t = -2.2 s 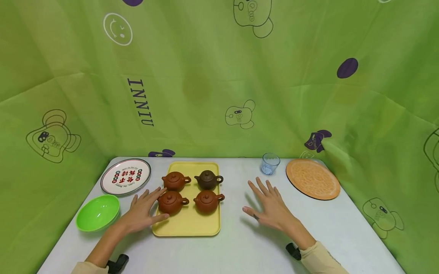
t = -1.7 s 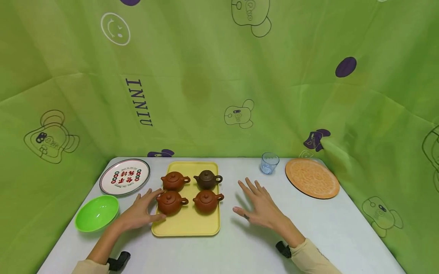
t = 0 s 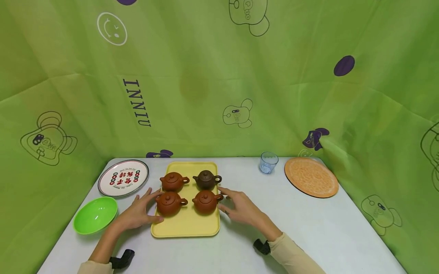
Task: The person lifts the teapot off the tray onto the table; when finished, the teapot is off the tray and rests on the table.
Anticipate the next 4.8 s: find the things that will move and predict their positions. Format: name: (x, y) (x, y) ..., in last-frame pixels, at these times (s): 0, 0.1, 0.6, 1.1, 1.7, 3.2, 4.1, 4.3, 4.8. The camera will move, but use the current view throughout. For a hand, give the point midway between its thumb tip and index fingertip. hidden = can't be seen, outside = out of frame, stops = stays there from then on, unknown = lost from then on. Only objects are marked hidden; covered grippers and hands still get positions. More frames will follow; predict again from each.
reddish-brown clay teapot: (205, 202) (205, 202) (205, 202) (205, 202) (206, 202) (208, 200) (224, 189) (229, 186) (235, 184)
right hand: (217, 197) (217, 197) (216, 196) (216, 196) (216, 198) (218, 197) (235, 186) (241, 184) (246, 181)

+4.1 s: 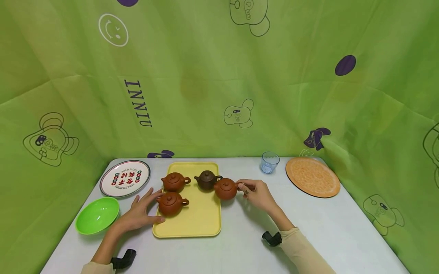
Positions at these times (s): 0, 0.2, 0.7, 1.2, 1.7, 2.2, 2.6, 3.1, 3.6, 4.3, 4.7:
reddish-brown clay teapot: (226, 189) (230, 186) (236, 184) (237, 182) stops
right hand: (237, 186) (242, 184) (248, 181) (248, 180) (248, 179) (248, 179) (249, 179) (250, 177) (248, 172) (232, 173) (223, 174)

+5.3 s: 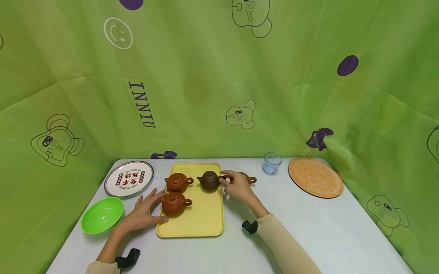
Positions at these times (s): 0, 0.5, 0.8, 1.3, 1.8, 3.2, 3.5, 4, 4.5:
dark brown clay teapot: (210, 180) (210, 180) (210, 181) (210, 182) (210, 182) (220, 179) (230, 177) (245, 176) (260, 178)
right hand: (219, 177) (217, 178) (217, 180) (219, 180) (219, 181) (231, 176) (242, 174) (258, 173) (272, 175)

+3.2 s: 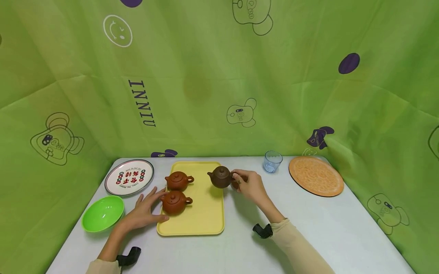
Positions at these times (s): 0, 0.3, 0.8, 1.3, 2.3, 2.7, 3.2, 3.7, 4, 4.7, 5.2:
dark brown clay teapot: (221, 177) (231, 175) (246, 174) (260, 176) (271, 180) stops
right hand: (231, 175) (242, 173) (258, 172) (273, 174) (283, 178) (282, 178) (281, 177) (281, 178) (281, 178) (283, 173) (281, 167)

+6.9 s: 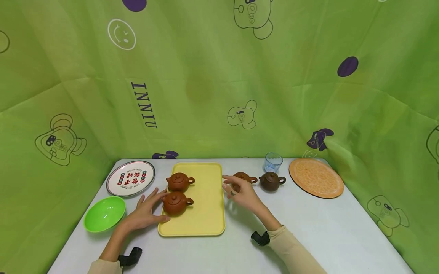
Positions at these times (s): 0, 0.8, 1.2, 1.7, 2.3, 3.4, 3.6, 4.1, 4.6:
reddish-brown clay teapot: (175, 203) (175, 203) (175, 203) (175, 203) (175, 203) (175, 205) (176, 206) (181, 204) (193, 203)
right hand: (222, 182) (202, 192) (194, 197) (187, 201) (185, 201) (186, 202) (187, 202) (192, 199) (203, 198)

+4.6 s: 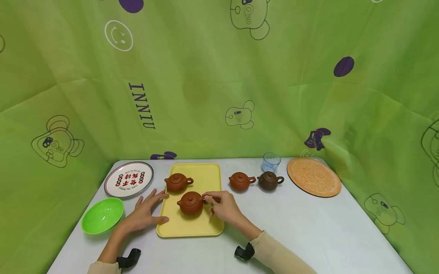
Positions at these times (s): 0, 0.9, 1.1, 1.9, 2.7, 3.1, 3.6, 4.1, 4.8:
reddish-brown clay teapot: (191, 203) (217, 200) (223, 199) (237, 199) (240, 201) stops
right hand: (202, 199) (229, 195) (235, 195) (250, 195) (253, 197) (253, 197) (254, 197) (255, 197) (257, 191)

